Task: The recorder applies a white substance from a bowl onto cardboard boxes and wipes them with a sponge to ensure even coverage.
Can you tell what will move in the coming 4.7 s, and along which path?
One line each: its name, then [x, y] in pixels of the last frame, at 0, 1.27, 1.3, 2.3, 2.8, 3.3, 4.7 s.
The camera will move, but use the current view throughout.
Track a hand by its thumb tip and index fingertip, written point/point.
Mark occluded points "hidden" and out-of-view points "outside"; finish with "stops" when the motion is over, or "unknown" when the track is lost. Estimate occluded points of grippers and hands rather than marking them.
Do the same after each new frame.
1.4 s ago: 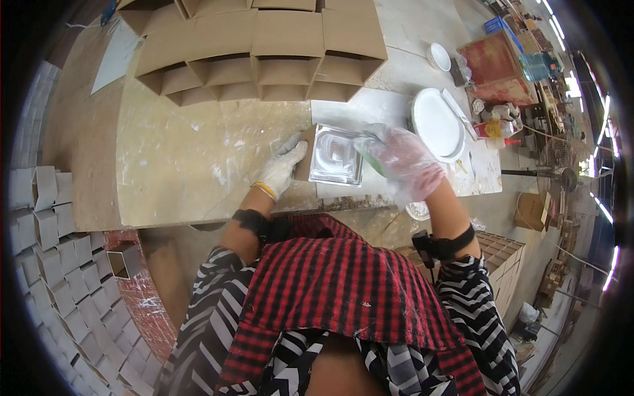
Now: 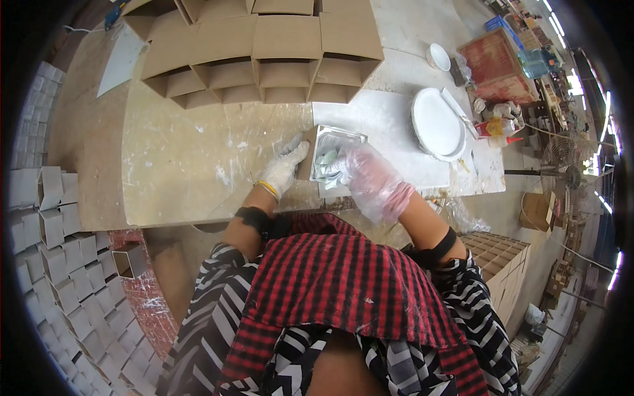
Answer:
small open cardboard box: [327, 154] [330, 158] [331, 158] [325, 145] [331, 137] [352, 145] [334, 160]
green sponge: [333, 167] [351, 154] [352, 155] [355, 176] [409, 168] [385, 129] [323, 130]
left hand: [304, 144]/[304, 137] [312, 141]/[309, 134] [312, 142]/[311, 135] [293, 146]/[300, 139] [318, 134]/[314, 112] [351, 179]/[347, 141] [341, 186]/[312, 142]
right hand: [329, 159]/[322, 157] [364, 144]/[357, 133] [367, 142]/[361, 129] [342, 171]/[327, 161] [413, 156]/[402, 142] [384, 126]/[377, 113] [327, 136]/[316, 128]

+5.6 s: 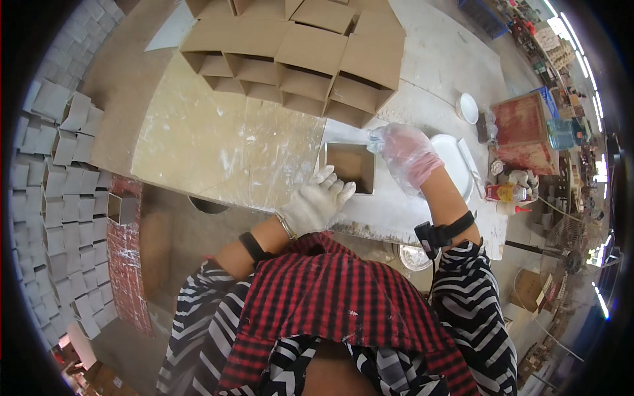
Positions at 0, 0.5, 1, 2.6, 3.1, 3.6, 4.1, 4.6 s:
small open cardboard box: [348, 168] [346, 167] [352, 167] [372, 120] [342, 105] [334, 141] [332, 147] [339, 152]
green sponge: [377, 143] [376, 174] [445, 194] [393, 161] [350, 157] [382, 135] [355, 99] [330, 94]
left hand: [338, 202]/[350, 184] [336, 213]/[345, 184] [366, 179]/[363, 178] [344, 113]/[371, 109] [326, 104]/[352, 96] [328, 119]/[362, 126] [318, 116]/[343, 124] [324, 122]/[346, 130]
right hand: [376, 143]/[376, 140] [383, 175]/[369, 157] [445, 190]/[447, 178] [397, 169]/[395, 144] [367, 169]/[349, 149] [387, 170]/[374, 118] [354, 132]/[339, 95] [321, 126]/[306, 98]

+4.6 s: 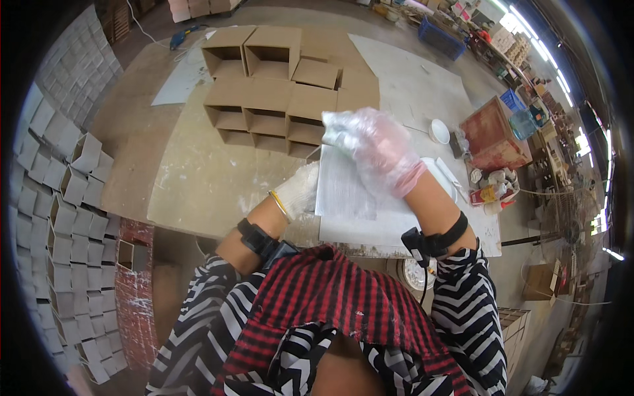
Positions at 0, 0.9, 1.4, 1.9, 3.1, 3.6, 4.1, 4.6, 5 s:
small open cardboard box: [344, 182] [327, 171] [326, 159] [326, 159] [336, 163] [334, 170] [336, 178] [336, 178] [341, 185]
green sponge: [341, 133] [330, 172] [361, 143] [347, 136] [381, 126] [359, 149] [344, 156] [360, 143] [372, 118]
left hand: [329, 160]/[346, 164] [312, 148]/[333, 151] [293, 119]/[325, 121] [297, 119]/[327, 117] [298, 122]/[330, 126] [304, 126]/[331, 128] [326, 148]/[344, 150] [312, 149]/[333, 152] [318, 164]/[331, 162]
right hand: [337, 155]/[326, 136] [334, 181]/[320, 162] [369, 169]/[345, 141] [349, 156]/[324, 130] [377, 143]/[353, 116] [363, 169]/[345, 152] [346, 177]/[328, 164] [361, 168]/[336, 147] [367, 120]/[365, 105]

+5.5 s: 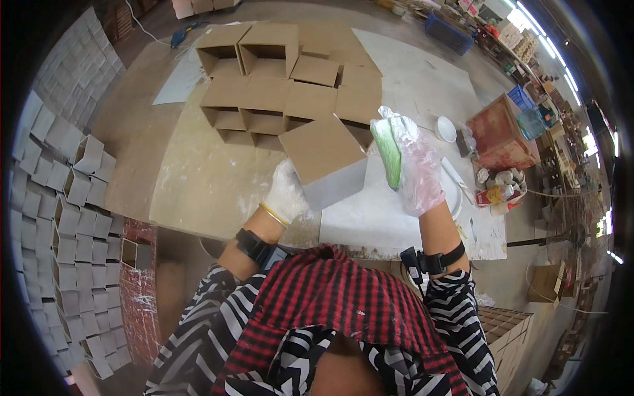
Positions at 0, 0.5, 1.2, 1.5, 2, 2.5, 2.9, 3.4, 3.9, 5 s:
small open cardboard box: [325, 161] [330, 155] [327, 160] [337, 173] [337, 174] [331, 193] [328, 182] [338, 176] [338, 172] [336, 188]
green sponge: [387, 148] [307, 185] [360, 174] [361, 145] [310, 193] [309, 178] [378, 139] [372, 145] [385, 133] [338, 158]
left hand: [297, 151]/[319, 147] [306, 143]/[332, 138] [303, 138]/[330, 139] [310, 146]/[335, 149] [320, 155]/[347, 161] [325, 164]/[346, 168] [323, 186]/[326, 171] [322, 191]/[325, 179] [310, 159]/[328, 151] [301, 151]/[334, 154]
right hand: [382, 148]/[380, 117] [329, 189]/[309, 170] [363, 182]/[353, 164] [362, 174]/[341, 154] [327, 199]/[304, 183] [318, 199]/[298, 175] [363, 142]/[357, 129] [355, 162]/[340, 145] [380, 128]/[371, 110] [348, 179]/[326, 161]

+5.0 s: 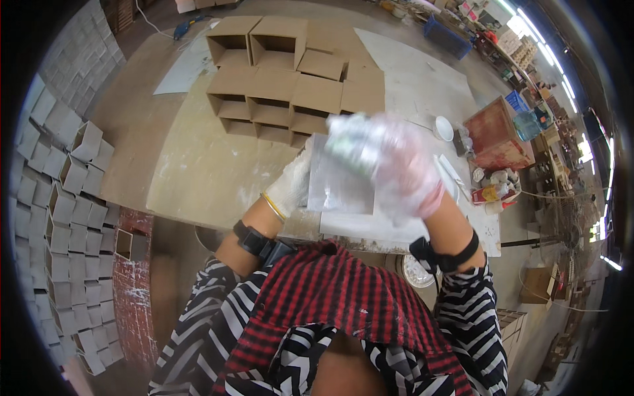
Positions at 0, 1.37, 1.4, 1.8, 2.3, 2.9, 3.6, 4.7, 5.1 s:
small open cardboard box: [341, 176] [337, 174] [337, 174] [339, 178] [349, 187] [336, 167] [324, 133] [309, 131] [308, 144]
green sponge: [350, 142] [361, 145] [355, 153] [354, 153] [386, 123] [383, 150] [316, 163] [322, 148] [317, 133]
left hand: [308, 139]/[339, 144] [306, 132]/[336, 140] [306, 132]/[337, 140] [315, 136]/[341, 147] [323, 161]/[337, 161] [308, 154]/[325, 152] [329, 167]/[330, 144] [321, 151]/[329, 144] [312, 152]/[320, 141]
right hand: [359, 162]/[339, 144] [351, 170]/[334, 150] [350, 175]/[334, 158] [350, 177]/[332, 159] [380, 120]/[378, 95] [384, 154]/[374, 124] [323, 168]/[315, 146] [315, 155]/[309, 140] [309, 145]/[312, 125]

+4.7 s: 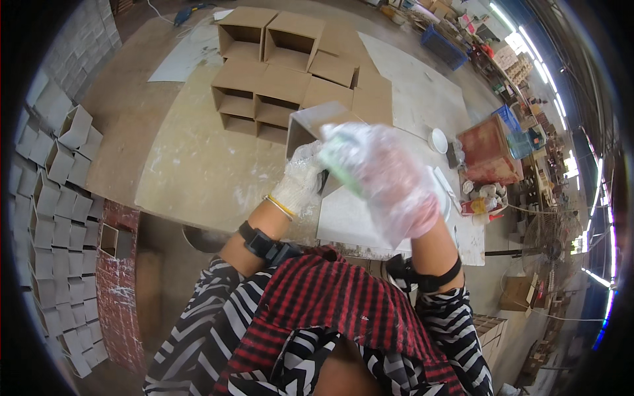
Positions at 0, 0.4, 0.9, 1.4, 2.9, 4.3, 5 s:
small open cardboard box: [317, 137] [315, 149] [332, 172] [339, 167] [339, 167] [337, 159] [341, 164]
green sponge: [340, 158] [335, 142] [351, 157] [375, 151] [351, 179] [317, 177] [337, 183]
left hand: [329, 159]/[336, 152] [319, 158]/[326, 148] [305, 144]/[327, 145] [315, 138]/[335, 140] [319, 143]/[334, 146] [316, 143]/[335, 149] [323, 137]/[339, 146]
right hand: [333, 165]/[326, 149] [327, 155]/[329, 134] [357, 171]/[350, 151] [375, 157]/[364, 139] [354, 188]/[339, 170] [331, 168]/[311, 151] [349, 189]/[329, 174]

